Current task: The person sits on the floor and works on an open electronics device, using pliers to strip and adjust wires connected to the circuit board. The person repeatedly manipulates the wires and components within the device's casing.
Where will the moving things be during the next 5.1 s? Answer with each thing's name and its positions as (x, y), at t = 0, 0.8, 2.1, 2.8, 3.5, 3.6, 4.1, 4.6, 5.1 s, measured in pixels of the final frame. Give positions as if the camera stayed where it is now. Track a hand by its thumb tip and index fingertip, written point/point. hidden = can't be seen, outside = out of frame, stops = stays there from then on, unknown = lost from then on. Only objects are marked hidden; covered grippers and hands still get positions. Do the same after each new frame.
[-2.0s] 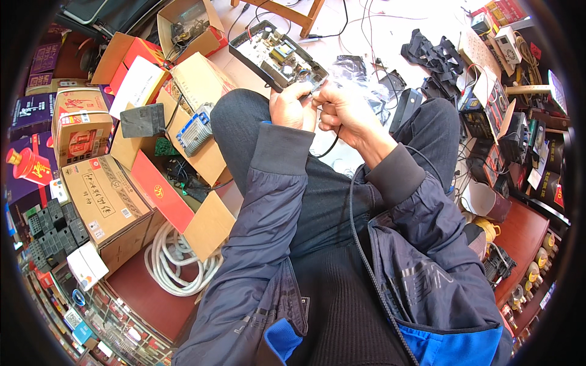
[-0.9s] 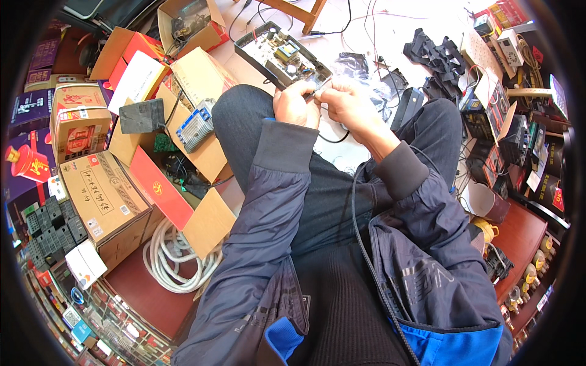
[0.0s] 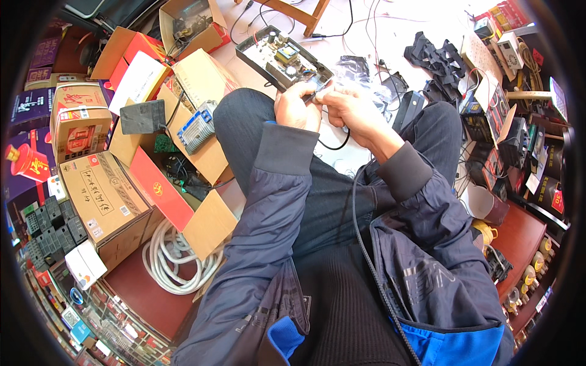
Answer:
open black charger casing with circuit board and cord: (284, 61) (288, 59) (286, 61) (283, 58) (283, 57) (283, 57) (288, 63) (296, 65) (295, 61)
left hand: (311, 87)/(305, 72) (303, 77)/(304, 67) (323, 83)/(313, 69) (317, 80)/(302, 59) (316, 79)/(302, 60) (314, 79)/(298, 59) (306, 78)/(311, 65) (300, 69)/(307, 59) (306, 67)/(304, 53)
right hand: (321, 97)/(319, 104) (329, 96)/(330, 96) (334, 94)/(338, 98) (334, 93)/(339, 103) (333, 93)/(338, 101) (332, 93)/(335, 101) (327, 102)/(329, 100) (328, 94)/(332, 91) (330, 90)/(334, 91)

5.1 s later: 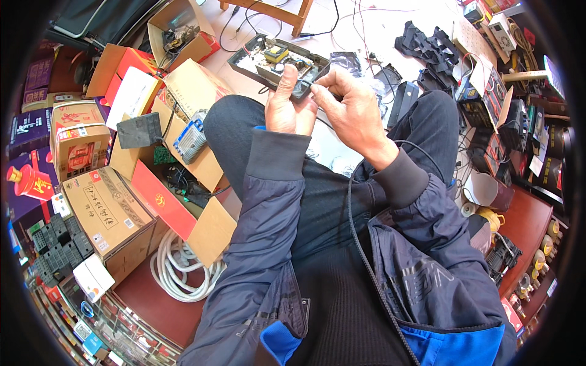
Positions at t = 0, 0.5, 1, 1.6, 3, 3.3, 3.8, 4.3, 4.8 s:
left hand: (289, 68)/(288, 54) (301, 86)/(291, 63) (304, 89)/(286, 57) (304, 90)/(289, 61) (306, 95)/(296, 74) (303, 91)/(295, 74) (305, 91)/(296, 68) (311, 95)/(303, 78) (308, 84)/(306, 64)
right hand: (316, 89)/(321, 89) (318, 88)/(319, 94) (316, 91)/(318, 97) (316, 95)/(318, 94) (314, 97)/(311, 101) (314, 100)/(316, 100) (320, 97)/(313, 113) (317, 103)/(324, 109) (340, 83)/(333, 89)

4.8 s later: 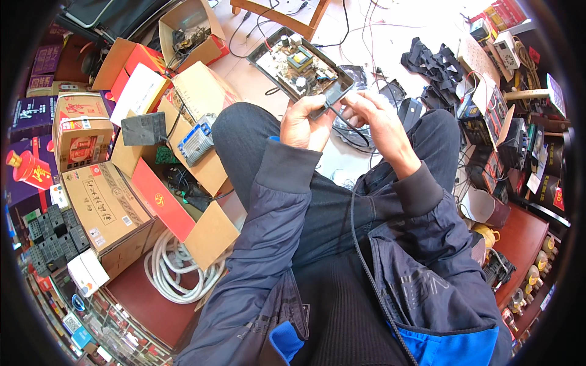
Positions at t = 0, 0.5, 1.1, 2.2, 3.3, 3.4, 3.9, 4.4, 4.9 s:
open black charger casing with circuit board and cord: (300, 69) (304, 67) (323, 66) (334, 78) (318, 76) (315, 74) (293, 58) (255, 38) (246, 41)
left hand: (318, 97)/(317, 77) (323, 100)/(330, 85) (312, 87)/(331, 68) (330, 95)/(335, 69) (279, 74)/(330, 65) (276, 76)/(324, 62) (252, 65)/(297, 45) (218, 51)/(253, 30) (211, 50)/(245, 30)
right hand: (350, 99)/(341, 104) (340, 103)/(333, 110) (368, 102)/(353, 100) (367, 122)/(355, 106) (355, 108)/(339, 109) (351, 107)/(340, 109) (388, 85)/(382, 94) (413, 11)/(417, 9) outside

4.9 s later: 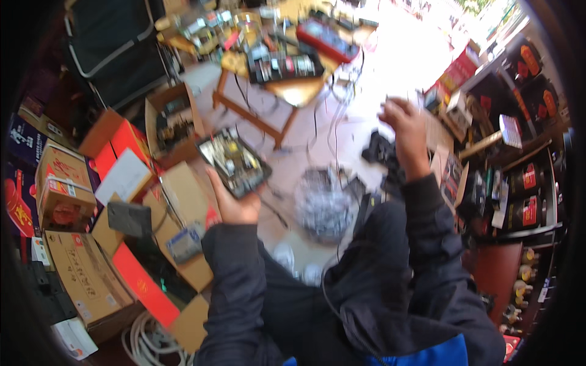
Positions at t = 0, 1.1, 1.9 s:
open black charger casing with circuit board and cord: (233, 162) (198, 204) (200, 186)
black and red hot glue gun: hidden (247, 163) (295, 156)
left hand: (204, 169)/(232, 149) (184, 213)/(220, 191) (165, 197)/(202, 169)
right hand: (390, 104)/(386, 101) (255, 179)/(265, 177) (300, 182)/(302, 175)

